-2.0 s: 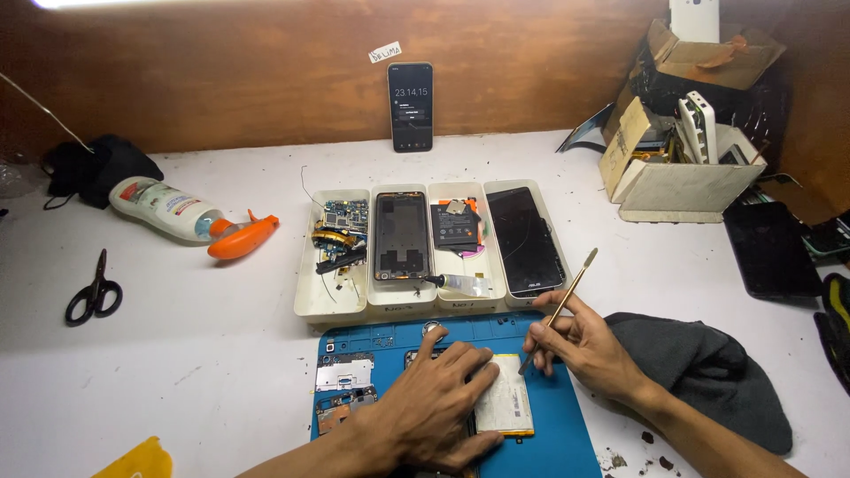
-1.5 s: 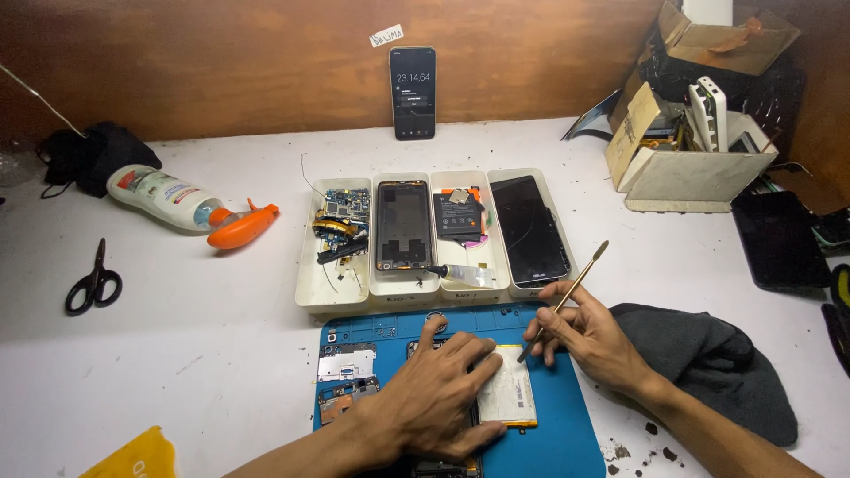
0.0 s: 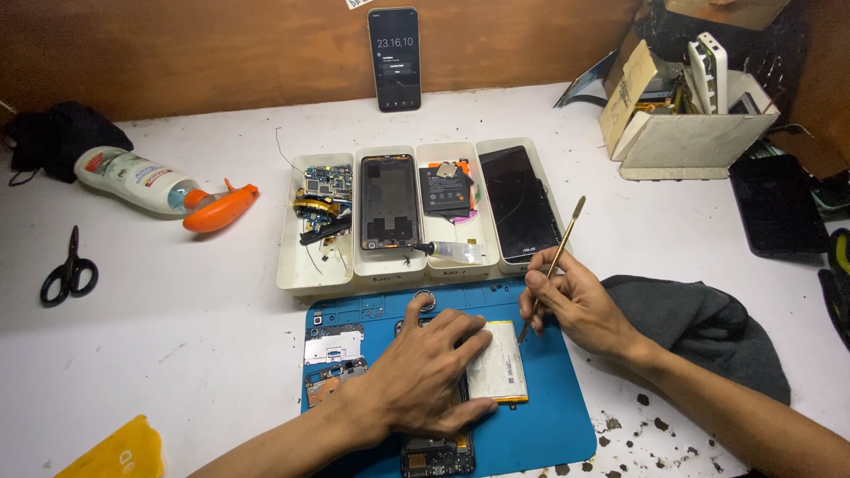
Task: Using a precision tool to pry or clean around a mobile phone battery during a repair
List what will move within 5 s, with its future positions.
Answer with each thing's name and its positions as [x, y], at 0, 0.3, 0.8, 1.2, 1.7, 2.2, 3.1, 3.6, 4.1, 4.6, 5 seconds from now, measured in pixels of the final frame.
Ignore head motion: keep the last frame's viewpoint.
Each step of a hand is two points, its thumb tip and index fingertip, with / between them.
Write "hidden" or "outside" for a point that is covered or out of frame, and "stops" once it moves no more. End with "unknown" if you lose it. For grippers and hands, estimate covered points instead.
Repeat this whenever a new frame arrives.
right hand: [531, 275]/[529, 278] [536, 276]/[532, 280] [527, 287]/[536, 269] [521, 296]/[536, 278] [521, 296]/[535, 275] [524, 294]/[530, 269] [520, 306]/[533, 284] [523, 298]/[540, 279] [521, 303]/[539, 284] stops

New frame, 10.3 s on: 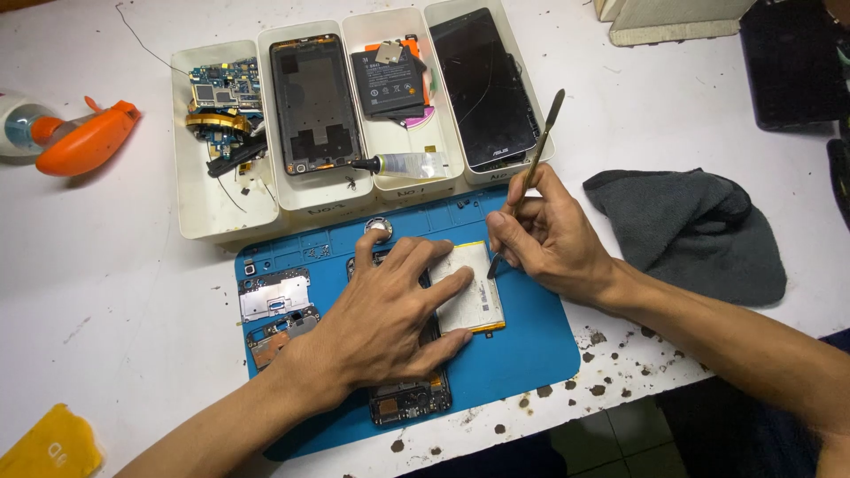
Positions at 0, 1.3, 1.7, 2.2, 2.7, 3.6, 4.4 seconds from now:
slim metal pry tool: [527, 182] [520, 165] [513, 172] [508, 182] [510, 183] [520, 175] [518, 182]
right hand: [490, 221]/[508, 206] [492, 188]/[499, 184] [484, 203]/[495, 194] [480, 213]/[494, 208] [484, 217]/[495, 210] [491, 204]/[504, 199] [488, 217]/[500, 208]

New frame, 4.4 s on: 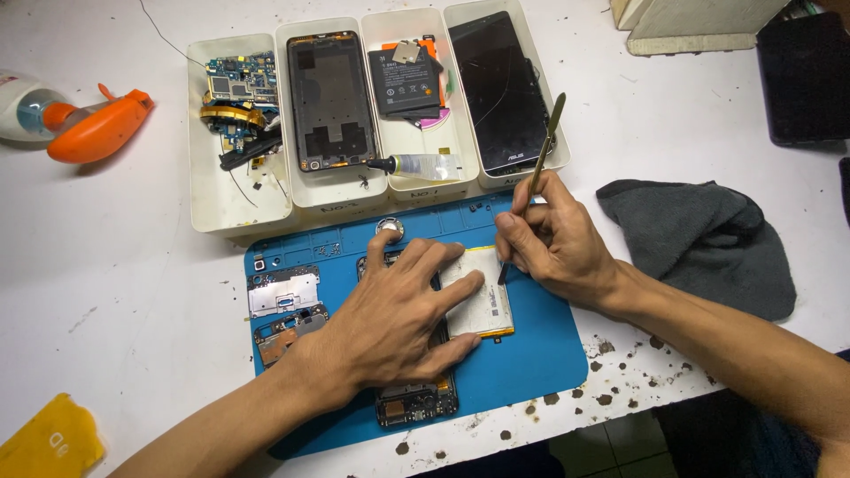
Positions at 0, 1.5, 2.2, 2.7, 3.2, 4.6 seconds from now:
right hand: [501, 221]/[513, 213] [505, 212]/[517, 209] [508, 213]/[520, 208] [503, 220]/[518, 214] [511, 207]/[523, 202] [501, 225]/[513, 216]

